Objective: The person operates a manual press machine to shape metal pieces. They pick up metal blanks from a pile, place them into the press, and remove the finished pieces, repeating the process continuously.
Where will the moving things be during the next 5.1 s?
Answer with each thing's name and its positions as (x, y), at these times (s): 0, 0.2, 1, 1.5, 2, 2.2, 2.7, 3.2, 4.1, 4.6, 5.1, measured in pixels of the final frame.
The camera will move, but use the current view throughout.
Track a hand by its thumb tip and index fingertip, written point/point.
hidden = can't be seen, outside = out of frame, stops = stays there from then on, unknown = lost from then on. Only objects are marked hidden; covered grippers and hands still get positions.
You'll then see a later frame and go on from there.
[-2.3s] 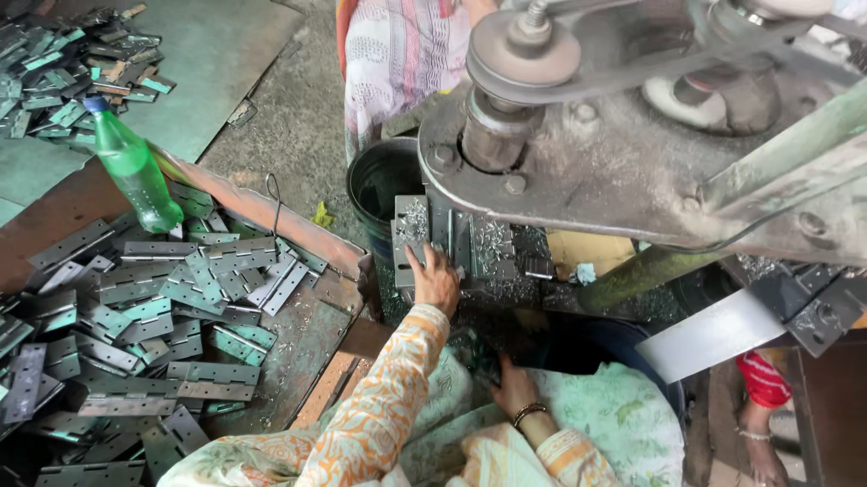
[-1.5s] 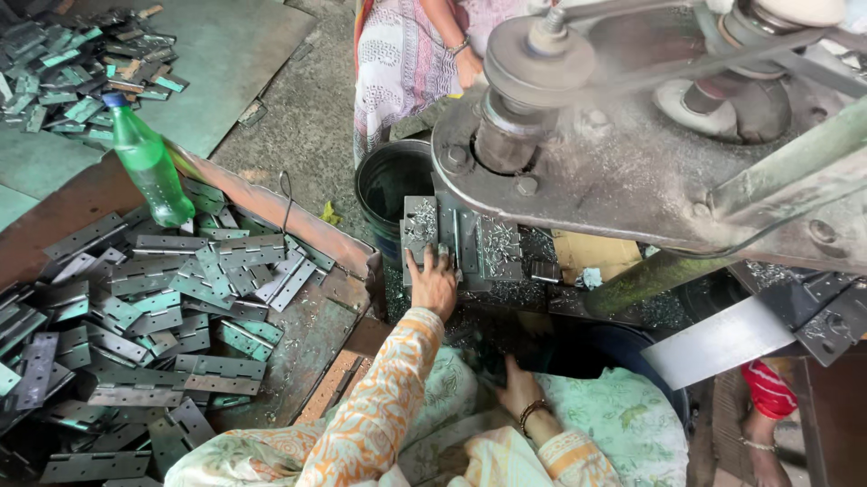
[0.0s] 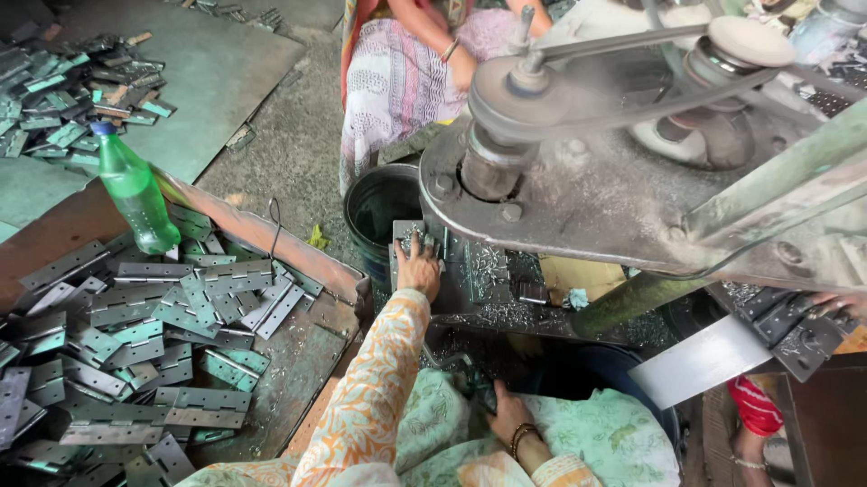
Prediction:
steel butt hinge: (442, 243) (441, 267) (462, 314) (443, 301) (448, 291) (450, 286) (447, 280) (445, 265) (447, 257) (441, 244) hidden
press lever with dark green wrapped grip: (478, 384) (481, 378) hidden hidden (474, 366) (482, 375) (479, 386) (477, 384) (481, 387) (484, 386) (495, 372)
left hand: (439, 264)/(433, 258) (442, 288)/(433, 269) (434, 319)/(434, 303) (418, 309)/(417, 277) (442, 329)/(441, 302) (436, 320)/(439, 301) (436, 329)/(438, 304) (436, 305)/(437, 286) (436, 280)/(439, 263) (437, 263)/(436, 257) (296, 313)/(276, 322)
right hand: (485, 412)/(496, 377) (492, 402)/(500, 368) (482, 342)/(490, 325) (472, 330)/(463, 316) (483, 370)/(484, 342) (492, 404)/(501, 363) (488, 410)/(498, 376) (488, 410)/(500, 373) (488, 408)/(497, 372) (485, 407)/(494, 371) (505, 396)/(513, 361)

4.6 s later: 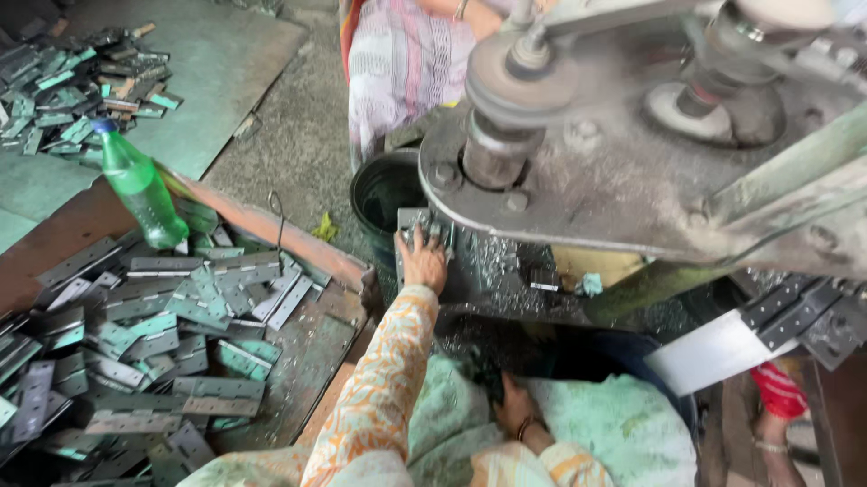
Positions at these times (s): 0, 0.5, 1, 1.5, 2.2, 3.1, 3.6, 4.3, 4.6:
steel butt hinge: (247, 356) (247, 356) (235, 349) (241, 351) (433, 282) (452, 270) (453, 268) (449, 255) (449, 251)
press lever with dark green wrapped grip: (486, 376) (498, 363) (505, 363) (503, 367) (493, 367) (493, 370) (483, 369) (489, 360) (481, 370)
left hand: (441, 252)/(440, 246) (299, 300)/(279, 308) (265, 343)/(236, 351) (257, 346)/(218, 363) (428, 301)/(394, 267) (450, 309)/(446, 297) (451, 304)/(449, 285) (453, 295)/(442, 285) (454, 291)/(444, 283)
right hand: (487, 397)/(497, 361) (507, 387)/(516, 352) (509, 387)/(516, 348) (508, 390)/(514, 354) (498, 390)/(505, 354) (499, 392)/(507, 360) (493, 395)/(504, 359) (500, 388)/(511, 355) (488, 396)/(502, 359)

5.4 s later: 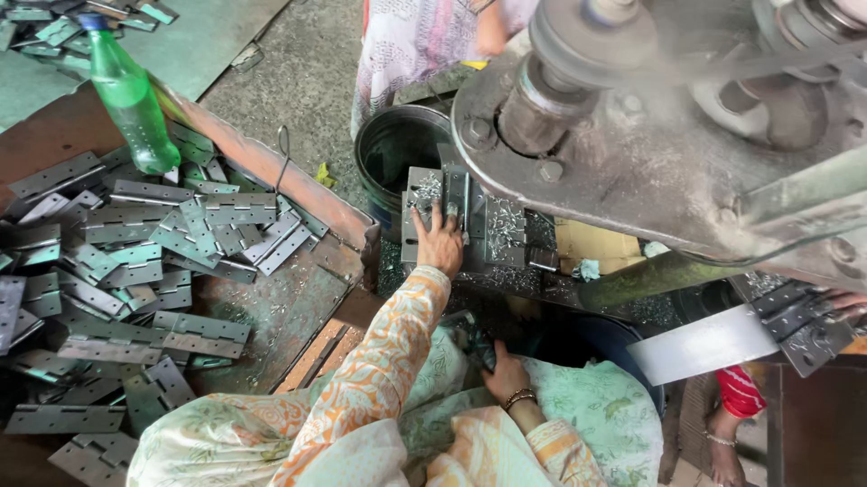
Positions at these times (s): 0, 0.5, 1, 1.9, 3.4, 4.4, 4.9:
steel butt hinge: (466, 206) (468, 209) (465, 203) (462, 199) (489, 286) (460, 245) (464, 242)
press lever with dark green wrapped grip: (474, 341) (476, 350) (486, 353) (475, 353) hidden (483, 354) (480, 351)
left hand: (457, 239)/(454, 231) (452, 247)/(454, 231) (454, 236)/(456, 218) (454, 230)/(448, 222) (461, 286)/(462, 271) (444, 291)/(447, 272) (448, 281)/(451, 258)
right hand: (479, 375)/(495, 345) (481, 375)/(496, 343) (487, 371)/(501, 341) (481, 376)/(495, 345) (494, 313)/(507, 292) (486, 377)/(499, 344) (486, 377)/(499, 345)

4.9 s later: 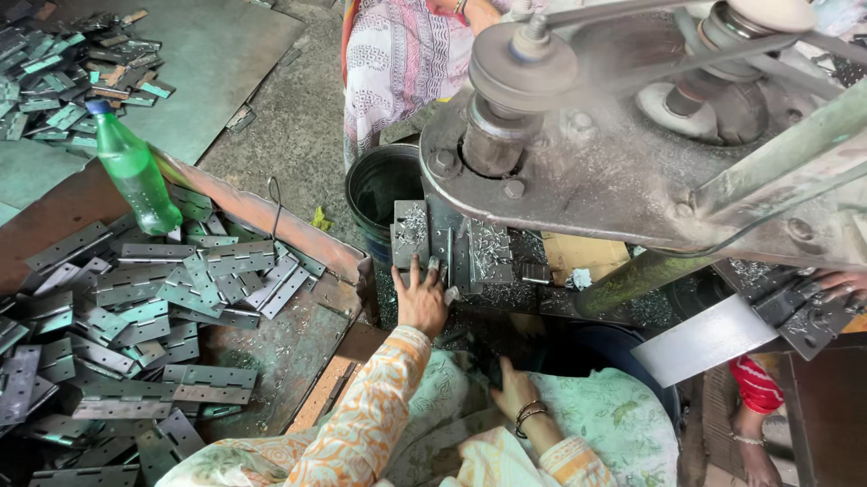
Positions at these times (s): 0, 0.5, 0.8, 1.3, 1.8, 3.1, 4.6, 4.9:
steel butt hinge: (450, 257) (444, 248) (446, 245) (448, 240) (450, 232) (453, 214) hidden hidden
steel butt hinge: (278, 285) (278, 285) (278, 285) (278, 285) (278, 285) (277, 285) (258, 303) (281, 281)
left hand: (439, 297)/(439, 275) (440, 283)/(437, 265) (441, 287)/(437, 270) (440, 280)/(440, 260) (444, 268)/(444, 256) (298, 285)/(279, 270) (251, 303)/(226, 290) (262, 291)/(236, 270)
right hand: (492, 388)/(501, 353) (485, 389)/(497, 359) (490, 386)/(500, 355) (495, 384)/(503, 349) (482, 388)/(492, 356) (505, 377)/(512, 338) (500, 377)/(504, 337) (499, 377)/(504, 336)

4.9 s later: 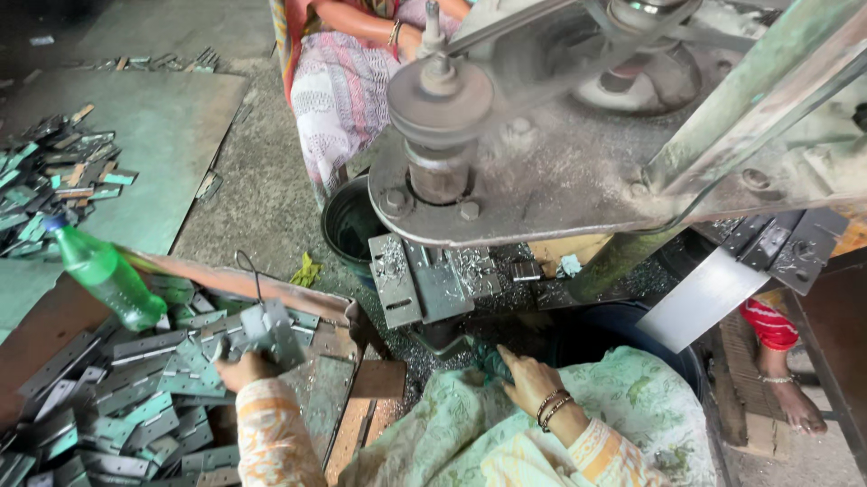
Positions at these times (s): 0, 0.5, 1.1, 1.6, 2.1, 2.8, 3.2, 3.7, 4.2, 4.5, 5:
steel butt hinge: (272, 337) (437, 285) (443, 284) (434, 293) (434, 269) (431, 273) (427, 267) stops
left hand: (255, 352)/(225, 337) (401, 294)/(398, 273) (466, 317)/(452, 289) (454, 351)/(443, 311) (443, 300)/(442, 296) (442, 314)/(439, 290) (442, 300)/(428, 288) (441, 305)/(430, 297) (448, 305)/(433, 305) (448, 307)/(433, 309) (451, 303)/(437, 301)
right hand: (504, 384)/(501, 342) (505, 381)/(501, 338) (509, 382)/(501, 340) (505, 388)/(501, 345) (499, 376)/(511, 353) (497, 395)/(501, 358) (504, 388)/(509, 362) (506, 388)/(511, 362) (501, 390)/(508, 361) (505, 379)/(510, 355) (499, 402)/(502, 359)

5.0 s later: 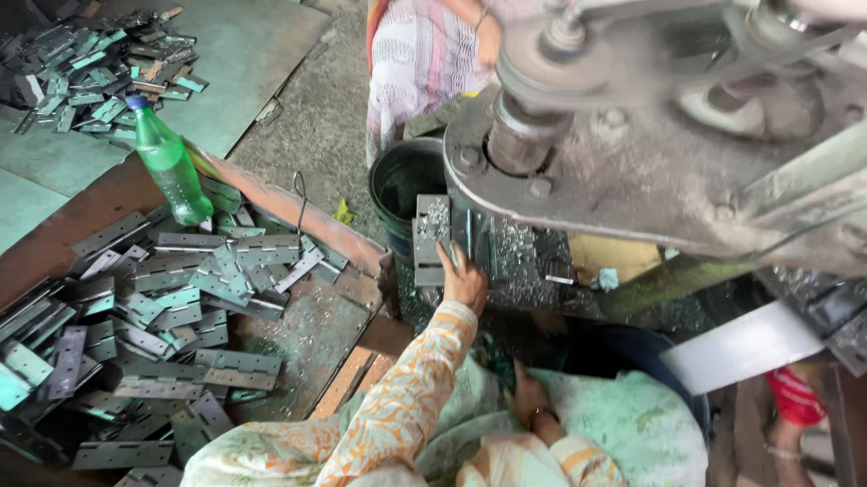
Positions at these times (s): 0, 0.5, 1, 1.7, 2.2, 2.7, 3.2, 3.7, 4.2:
steel butt hinge: (470, 238) (470, 232) (468, 229) (467, 226) (464, 225) (464, 222) (477, 267) (481, 278) (493, 273)
press lever with dark green wrapped grip: (499, 365) (506, 357) (506, 359) (502, 362) (495, 369) (505, 351) (511, 350) (528, 371) (528, 371)
left hand: (479, 281)/(466, 276) (465, 261)/(460, 255) (460, 262)/(457, 255) (459, 256)/(462, 237) (460, 245)/(460, 234) (456, 248)/(456, 236) (470, 321)/(465, 297) (456, 310)/(458, 286) (426, 275)/(428, 250)
right hand: (498, 389)/(512, 349) (510, 378)/(521, 347) (509, 382)/(521, 350) (506, 385)/(520, 350) (497, 388)/(510, 352) (513, 376)/(521, 347) (518, 371)/(528, 347) (515, 339)/(530, 320) (522, 297)/(525, 290)

